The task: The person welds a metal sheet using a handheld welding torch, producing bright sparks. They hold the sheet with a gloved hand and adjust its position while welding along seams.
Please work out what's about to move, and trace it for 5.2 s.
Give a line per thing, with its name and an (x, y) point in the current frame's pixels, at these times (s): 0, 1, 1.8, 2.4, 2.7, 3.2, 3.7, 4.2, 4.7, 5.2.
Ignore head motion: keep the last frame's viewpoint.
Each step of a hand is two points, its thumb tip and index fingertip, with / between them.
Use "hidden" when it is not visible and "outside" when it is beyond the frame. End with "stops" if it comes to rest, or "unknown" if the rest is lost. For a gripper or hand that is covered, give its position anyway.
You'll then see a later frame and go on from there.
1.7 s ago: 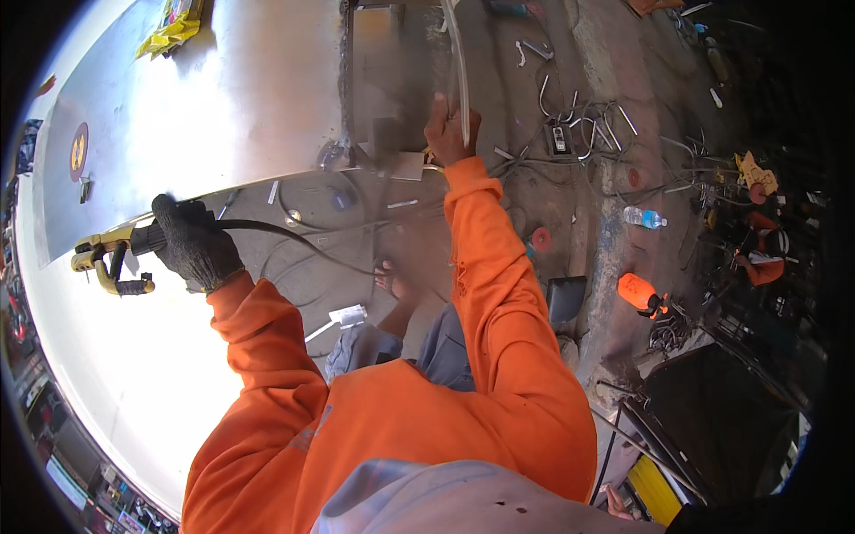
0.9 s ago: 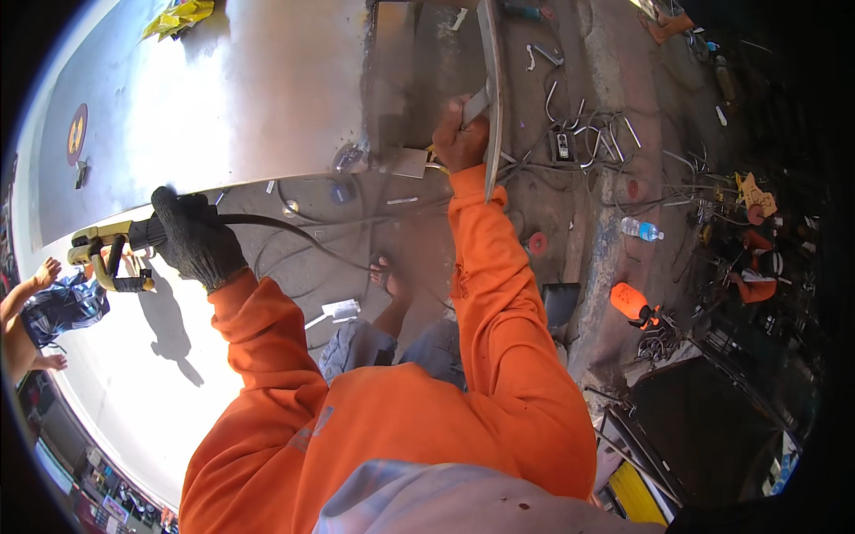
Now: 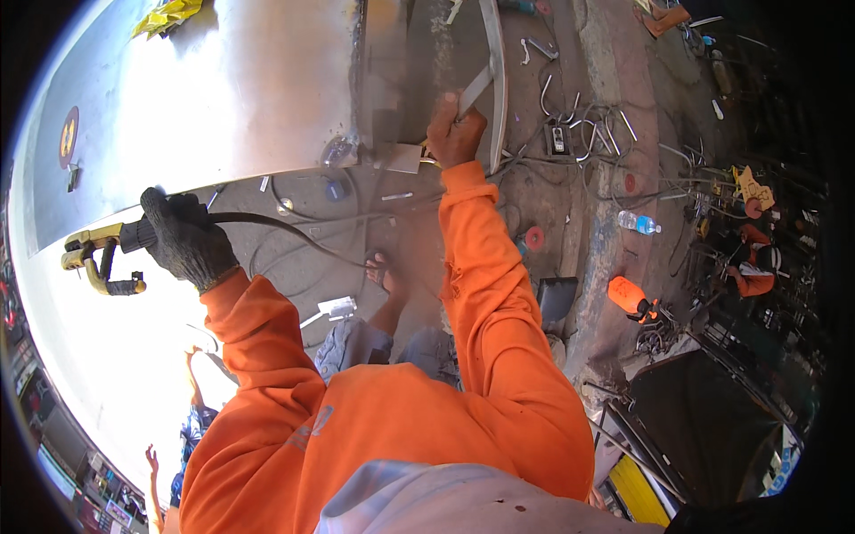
yellow welding electrode holder: (110, 243) (112, 243) (107, 242) (132, 287) (114, 171) (131, 141) (133, 144) (136, 149) (192, 202) (494, 203)
T-shaped metal chipping hammer: (480, 84) (442, 103) (411, 74) (468, 207) (456, 118) (442, 78) (429, 68) (432, 59) (456, 174) (461, 218)
left hand: (153, 189)/(160, 204) (155, 195)/(164, 203) (155, 190)/(166, 196) (237, 293)/(230, 278) (261, 210)/(249, 182) (245, 186)/(236, 161) (244, 189)/(240, 162) (253, 189)/(239, 166) (357, 252)/(327, 214) (485, 280)/(483, 234)
right hand: (443, 95)/(439, 109) (415, 91)/(419, 107) (408, 96)/(409, 104) (438, 242)/(430, 242) (417, 144)/(403, 145) (417, 104)/(390, 115) (398, 101)/(381, 117) (404, 95)/(384, 109) (440, 202)/(434, 203) (455, 240)/(465, 231)

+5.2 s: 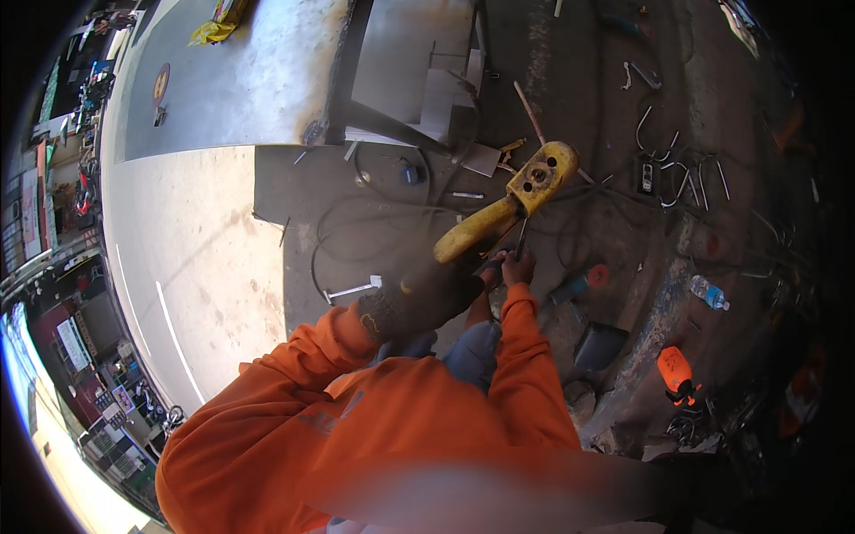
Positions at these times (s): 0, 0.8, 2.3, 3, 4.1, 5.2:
yellow welding electrode holder: (508, 211) (550, 136) (454, 74) stops
T-shaped metal chipping hammer: (522, 232) hidden (536, 149) stops
left hand: (477, 288)/(487, 240) outside outside outside outside outside
right hand: (507, 252)/(523, 246) (466, 192)/(557, 147) (359, 138)/(468, 94) (362, 136)/(467, 96) (350, 136)/(455, 98) (357, 134)/(458, 97)

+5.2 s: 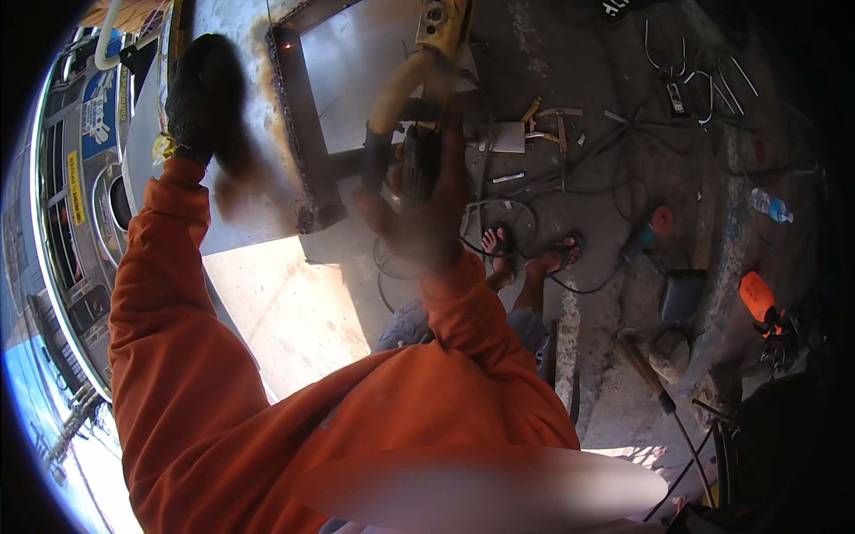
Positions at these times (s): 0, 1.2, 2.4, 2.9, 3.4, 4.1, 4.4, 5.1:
yellow welding electrode holder: (427, 83) (426, 92) (439, 88) (430, 86) (444, 87) (431, 87) (445, 91) (435, 90)
left hand: (221, 57)/(213, 37) (213, 57)/(202, 40) (212, 58)/(207, 40) (211, 59)/(207, 40) (210, 59)/(209, 39) (209, 57)/(208, 38) (209, 58)/(208, 38) (208, 65)/(199, 54)
right hand: (356, 195)/(450, 103) (354, 198)/(459, 103) (357, 196)/(462, 106) (360, 190)/(452, 103) (361, 190)/(469, 104) (360, 189)/(446, 104) (361, 188)/(467, 103) (354, 193)/(460, 106)

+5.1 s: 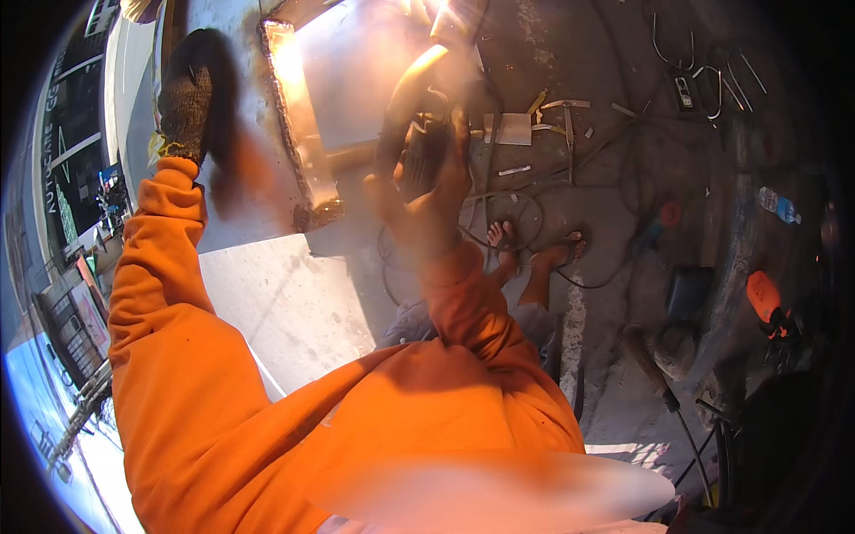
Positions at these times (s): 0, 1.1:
yellow welding electrode holder: (436, 80) (488, 47)
left hand: (206, 60)/(196, 50) (216, 47)/(221, 50)
right hand: (353, 187)/(462, 97) (428, 243)/(559, 56)

